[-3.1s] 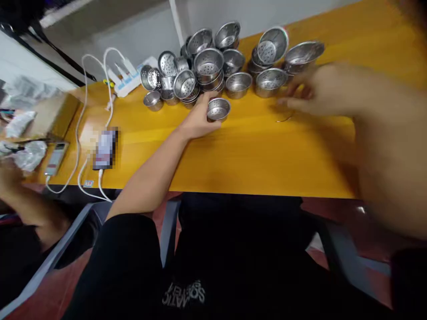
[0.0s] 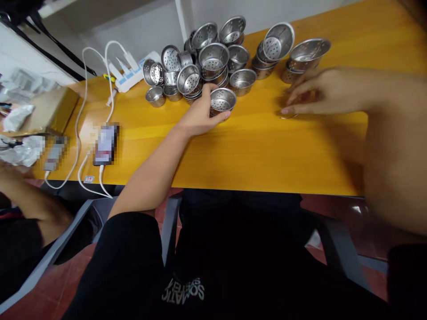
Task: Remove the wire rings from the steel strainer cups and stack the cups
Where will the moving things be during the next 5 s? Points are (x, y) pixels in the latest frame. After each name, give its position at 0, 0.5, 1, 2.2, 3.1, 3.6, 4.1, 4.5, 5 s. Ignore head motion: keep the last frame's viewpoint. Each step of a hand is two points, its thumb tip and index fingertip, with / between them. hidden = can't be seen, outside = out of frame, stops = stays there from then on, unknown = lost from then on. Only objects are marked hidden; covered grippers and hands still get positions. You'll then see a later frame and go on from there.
steel strainer cup: (221, 109) (226, 104) (229, 104) hidden (225, 108) (227, 108) (232, 111) stops
steel strainer cup: (223, 100) (228, 95) (231, 95) hidden (227, 103) (228, 104) (234, 104) stops
steel strainer cup: (242, 81) (242, 81) (256, 87) (240, 95) (233, 86) (233, 87) (238, 90) stops
thin wire ring: hidden hidden hidden (252, 94) (280, 114) hidden hidden hidden hidden
left hand: (228, 114)/(221, 89) (235, 109)/(226, 83) (236, 111)/(227, 79) (238, 105)/(251, 75) (237, 98)/(225, 61) (233, 100)/(225, 72) (240, 104)/(242, 80) (241, 107)/(236, 81) (199, 85)/(186, 55)
right hand: (276, 114)/(282, 111) (247, 106)/(244, 81) (256, 101)/(257, 95) (245, 113)/(254, 102) (263, 115)/(269, 104) (247, 103)/(243, 73) (243, 104)/(240, 99) (242, 107)/(237, 95) (243, 119)/(243, 76)

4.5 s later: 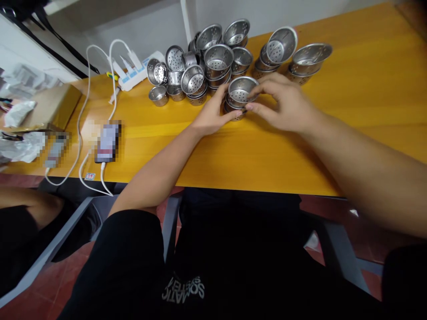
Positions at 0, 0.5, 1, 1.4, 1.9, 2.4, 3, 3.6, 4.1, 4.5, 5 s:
steel strainer cup: (193, 79) (194, 79) (190, 76) (206, 65) (246, 85) (246, 96) (241, 98) (223, 77) (247, 82) (277, 51) (248, 82)
steel strainer cup: (196, 92) (195, 89) (194, 87) (210, 80) (222, 94) (226, 107) (226, 109) (211, 96) (221, 98) (211, 101) (219, 110)
thin wire ring: hidden hidden hidden hidden hidden (255, 100) (254, 101) (278, 112) hidden hidden hidden
left hand: (243, 108)/(239, 83) (203, 85)/(191, 56) (198, 91)/(183, 65) (214, 87)/(203, 43) (239, 107)/(236, 63) (249, 118)/(251, 70) (246, 117)/(253, 76) (234, 94)/(221, 60) (239, 106)/(240, 64) (226, 102)/(226, 67) (233, 112)/(236, 76)
right hand: (244, 108)/(239, 96) (246, 120)/(246, 77) (248, 117)/(248, 78) (252, 111)/(260, 58) (241, 121)/(235, 99) (242, 129)/(234, 95) (247, 121)/(247, 104) (270, 112)/(276, 100) (255, 110)/(254, 69) (268, 81)/(271, 74) (246, 100)/(245, 89)

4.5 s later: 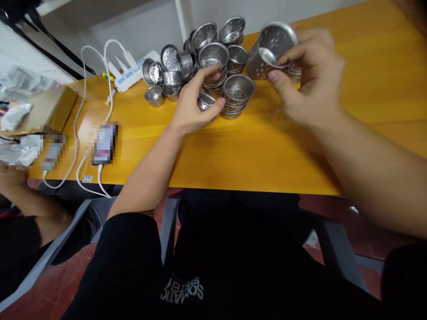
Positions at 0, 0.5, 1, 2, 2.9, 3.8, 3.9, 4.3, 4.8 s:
steel strainer cup: (230, 114) (230, 114) (238, 108) hidden hidden (246, 100) (240, 104) (228, 114) (228, 114)
steel strainer cup: (233, 107) (233, 107) (241, 100) hidden hidden (249, 93) (243, 96) (230, 107) (230, 107)
steel strainer cup: (238, 90) (238, 90) (244, 93) (254, 84) (254, 84) (254, 84) (247, 88) (233, 99) (233, 99)
steel strainer cup: (272, 49) (244, 80) (252, 76) (263, 66) (263, 66) (264, 65) (256, 70) (236, 90) (236, 90)
steel strainer cup: (207, 101) (216, 110) (225, 111) (227, 105) (230, 108) (223, 77) (220, 71) (230, 69) (236, 76)
left hand: (223, 102)/(222, 66) (230, 112)/(233, 75) (236, 118)/(231, 75) (235, 120)/(235, 89) (237, 123)/(239, 96) (227, 92)/(219, 50) (226, 86)/(214, 43) (229, 85)/(216, 44) (234, 91)/(230, 56)
right hand: (263, 80)/(267, 72) (243, 99)/(241, 88) (241, 101)/(239, 87) (226, 130)/(219, 119) (231, 121)/(240, 118) (254, 92)/(271, 53) (249, 97)/(262, 57) (240, 109)/(247, 52) (240, 104)/(234, 65)

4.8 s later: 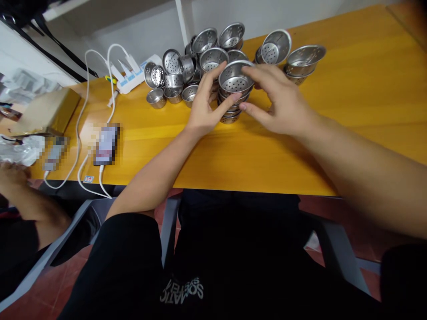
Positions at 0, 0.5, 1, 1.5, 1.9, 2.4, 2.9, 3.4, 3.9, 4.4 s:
steel strainer cup: (229, 117) (229, 117) (228, 112) (245, 94) stops
steel strainer cup: (230, 110) (230, 110) (231, 103) (248, 87) stops
steel strainer cup: (232, 102) (232, 102) (234, 96) (252, 78) stops
steel strainer cup: (234, 94) (234, 94) (237, 86) (258, 65) stops
steel strainer cup: (236, 79) (240, 73) (243, 69) (267, 46) stops
steel strainer cup: (189, 94) (189, 94) (199, 98) (216, 103) (230, 107) (233, 106) (234, 114) (227, 110) (220, 111) (220, 111)
steel strainer cup: (213, 60) (213, 60) (213, 60) (213, 60) (213, 60) (213, 60) (213, 60) (213, 60) (213, 60) (208, 69)
thin wire ring: hidden hidden hidden hidden hidden (245, 106) (243, 112) (245, 116) (270, 121) hidden
left hand: (234, 94)/(230, 61) (216, 83)/(210, 57) (208, 108)/(195, 104) (221, 118)/(218, 82) (239, 120)/(235, 94) (237, 122)/(237, 96) (237, 129)/(238, 102) (231, 127)/(229, 94) (213, 88)/(202, 80) (215, 92)/(203, 86)
right hand: (239, 106)/(234, 69) (240, 108)/(250, 53) (231, 128)/(221, 110) (241, 114)/(233, 108) (232, 120)/(221, 114) (243, 101)/(246, 113) (240, 119)/(245, 121) (244, 127)/(246, 125) (260, 117)/(268, 115) (255, 112)/(257, 108)

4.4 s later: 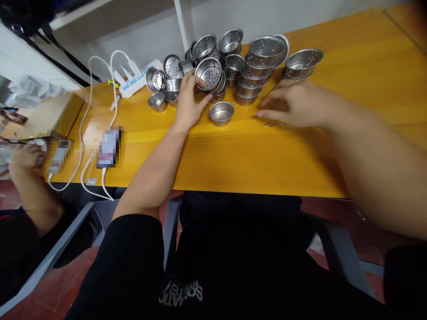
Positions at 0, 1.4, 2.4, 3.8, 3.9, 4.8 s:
steel strainer cup: (208, 74) (212, 66) (242, 97) (232, 105) (232, 105) (216, 97)
steel strainer cup: (215, 85) (224, 69) hidden (216, 110) (216, 110) (203, 109)
thin wire ring: hidden hidden (251, 90) (243, 107) (243, 107) hidden
left hand: (215, 95)/(203, 89) (218, 87)/(212, 87) (246, 119)/(247, 77) (236, 128)/(237, 89) (235, 127)/(235, 89) (219, 111)/(216, 89)
right hand: (255, 114)/(258, 110) (252, 107)/(250, 84) (238, 121)/(239, 64) (244, 118)/(237, 113) (243, 118)/(238, 112) (241, 121)/(231, 97)

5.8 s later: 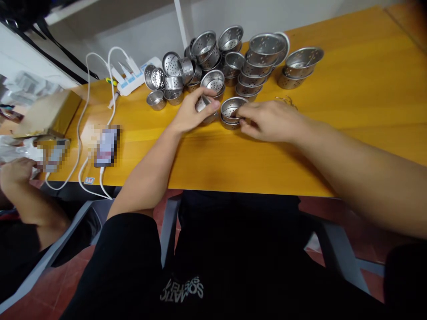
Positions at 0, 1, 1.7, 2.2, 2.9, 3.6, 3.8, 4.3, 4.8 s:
steel strainer cup: (207, 108) (227, 107) (230, 103) (218, 93) (232, 91) (235, 96) (236, 96) (236, 96) hidden
steel strainer cup: (213, 82) (213, 82) (213, 82) (213, 82) (213, 82) (213, 82) (213, 82) (205, 91) (225, 93)
left hand: (220, 107)/(218, 97) (234, 128)/(235, 91) (238, 119)/(237, 86) (229, 111)/(219, 76) (235, 101)/(228, 78) (230, 105)/(228, 83) (211, 97)/(210, 79) (214, 94)/(203, 91) (233, 110)/(230, 71)
right hand: (238, 124)/(235, 124) (231, 133)/(217, 120) (237, 117)/(226, 109) (250, 105)/(257, 97) (249, 110)/(242, 90) (237, 116)/(221, 100) (238, 120)/(225, 95) (238, 127)/(235, 126) (243, 113)/(232, 93)

